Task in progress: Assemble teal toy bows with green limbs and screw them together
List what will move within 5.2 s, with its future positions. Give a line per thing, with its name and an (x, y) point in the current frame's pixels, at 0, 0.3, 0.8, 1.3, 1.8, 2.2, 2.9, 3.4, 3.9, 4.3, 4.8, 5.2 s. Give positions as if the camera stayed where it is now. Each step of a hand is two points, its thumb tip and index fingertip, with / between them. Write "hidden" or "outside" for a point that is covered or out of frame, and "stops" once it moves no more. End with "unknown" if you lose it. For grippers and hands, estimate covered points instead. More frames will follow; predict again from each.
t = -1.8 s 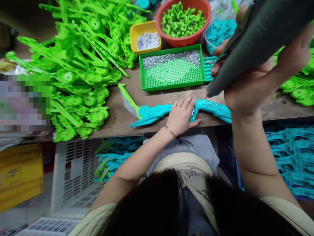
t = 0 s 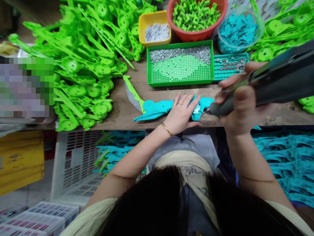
dark grey electric screwdriver: (270, 80) (252, 90) (250, 88) (230, 72) (225, 70) (234, 60) hidden hidden hidden hidden hidden hidden
left hand: (199, 124)/(202, 98) (200, 125)/(199, 100) (200, 123)/(200, 116) (186, 113)/(184, 99) (175, 110)/(172, 103) (195, 125)/(194, 99) (199, 125)/(199, 97) (198, 124)/(198, 99) (200, 120)/(197, 99) (200, 118)/(197, 98) (200, 122)/(199, 99) (200, 126)/(198, 100)
right hand: (240, 87)/(245, 65) (208, 105)/(214, 86) (206, 102)/(215, 83) (191, 89)/(198, 65) (197, 63)/(201, 54) (203, 55)/(214, 51) (211, 111)/(212, 100) (211, 111)/(211, 102) (211, 107)/(212, 101) (208, 106)/(215, 101) (209, 101)/(213, 99) (191, 55)/(192, 58)

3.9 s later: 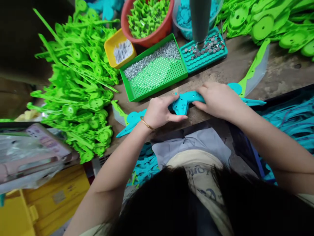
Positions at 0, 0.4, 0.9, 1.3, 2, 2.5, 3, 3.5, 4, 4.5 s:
teal toy bow with green limbs: (181, 103) (181, 100) (181, 103) (184, 105) (185, 102) (181, 99) (180, 100) (180, 99) (178, 96) (179, 96)
thin metal pick tool: hidden hidden hidden hidden hidden outside (198, 102) (195, 102) (193, 97) (193, 96)
left hand: (187, 118)/(180, 98) (187, 117)/(180, 97) (189, 120)/(182, 97) (192, 124)/(182, 98) (190, 122)/(181, 97) (188, 117)/(181, 95) (186, 113)/(179, 96) (185, 111)/(178, 96) (182, 101)/(176, 93) (182, 100)/(177, 94)
right hand: (195, 101)/(196, 94) (192, 102)/(199, 93) (189, 97)/(195, 92) (149, 60)/(155, 60) unknown

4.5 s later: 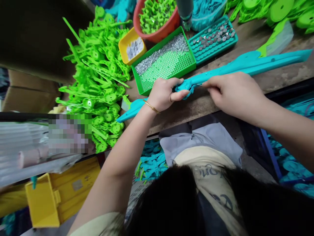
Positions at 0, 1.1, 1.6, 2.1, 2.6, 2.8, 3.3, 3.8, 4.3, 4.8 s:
teal toy bow with green limbs: (186, 87) (186, 85) (179, 77) (179, 80) (180, 76) (181, 79) (178, 80) (179, 72) (175, 71) (175, 70)
thin metal pick tool: (201, 85) (198, 98) (202, 99) (184, 68) (181, 62) (176, 80) (184, 73) (182, 65) (175, 64) (178, 62)
left hand: (189, 89)/(184, 85) (189, 96)/(184, 85) (186, 77)/(174, 76) (188, 78)/(174, 80) (163, 89)/(168, 84) (165, 90)/(170, 88) (165, 89)/(169, 88) (158, 97)/(167, 100) (169, 67)/(168, 68) (171, 69)/(166, 69)
right hand: (208, 89)/(203, 90) (203, 105)/(197, 99) (200, 101)/(196, 96) (184, 94)/(183, 73) (181, 85)/(185, 66) (176, 87)/(178, 74) (181, 82)/(178, 71) (182, 74)/(178, 66) (178, 77)/(176, 67) (175, 71)/(179, 67)

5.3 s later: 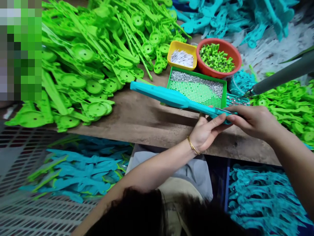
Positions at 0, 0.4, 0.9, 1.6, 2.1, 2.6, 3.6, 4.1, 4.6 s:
teal toy bow with green limbs: (225, 116) (226, 116) (226, 116) (230, 113) (227, 113) (222, 111) (228, 111) (231, 110) (227, 109)
thin metal pick tool: (229, 112) (229, 111) (229, 110) hidden hidden (228, 103) (225, 104) (227, 105) (228, 105)
left hand: (225, 114)/(224, 102) (225, 114)/(226, 109) (221, 115)/(222, 110) (232, 108)/(230, 108) (234, 108)/(223, 110) (218, 107)/(216, 115) unknown

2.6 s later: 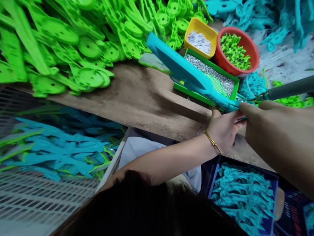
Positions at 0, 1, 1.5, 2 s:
teal toy bow with green limbs: (239, 109) (247, 108) (252, 108) (247, 107)

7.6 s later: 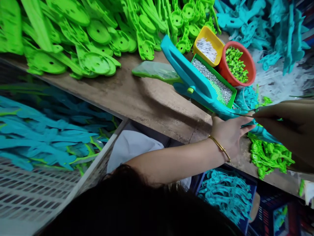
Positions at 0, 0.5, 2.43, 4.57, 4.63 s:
teal toy bow with green limbs: (244, 119) (239, 117) (232, 127) (208, 128) (209, 128)
dark grey electric screwdriver: (303, 104) (303, 104) (303, 104) hidden (260, 102)
thin metal pick tool: hidden (241, 114) (266, 147) hidden hidden
left hand: (253, 116)/(240, 109) (260, 107)/(238, 101) (242, 132)/(226, 124) (190, 121)/(191, 110) (190, 121)/(192, 108)

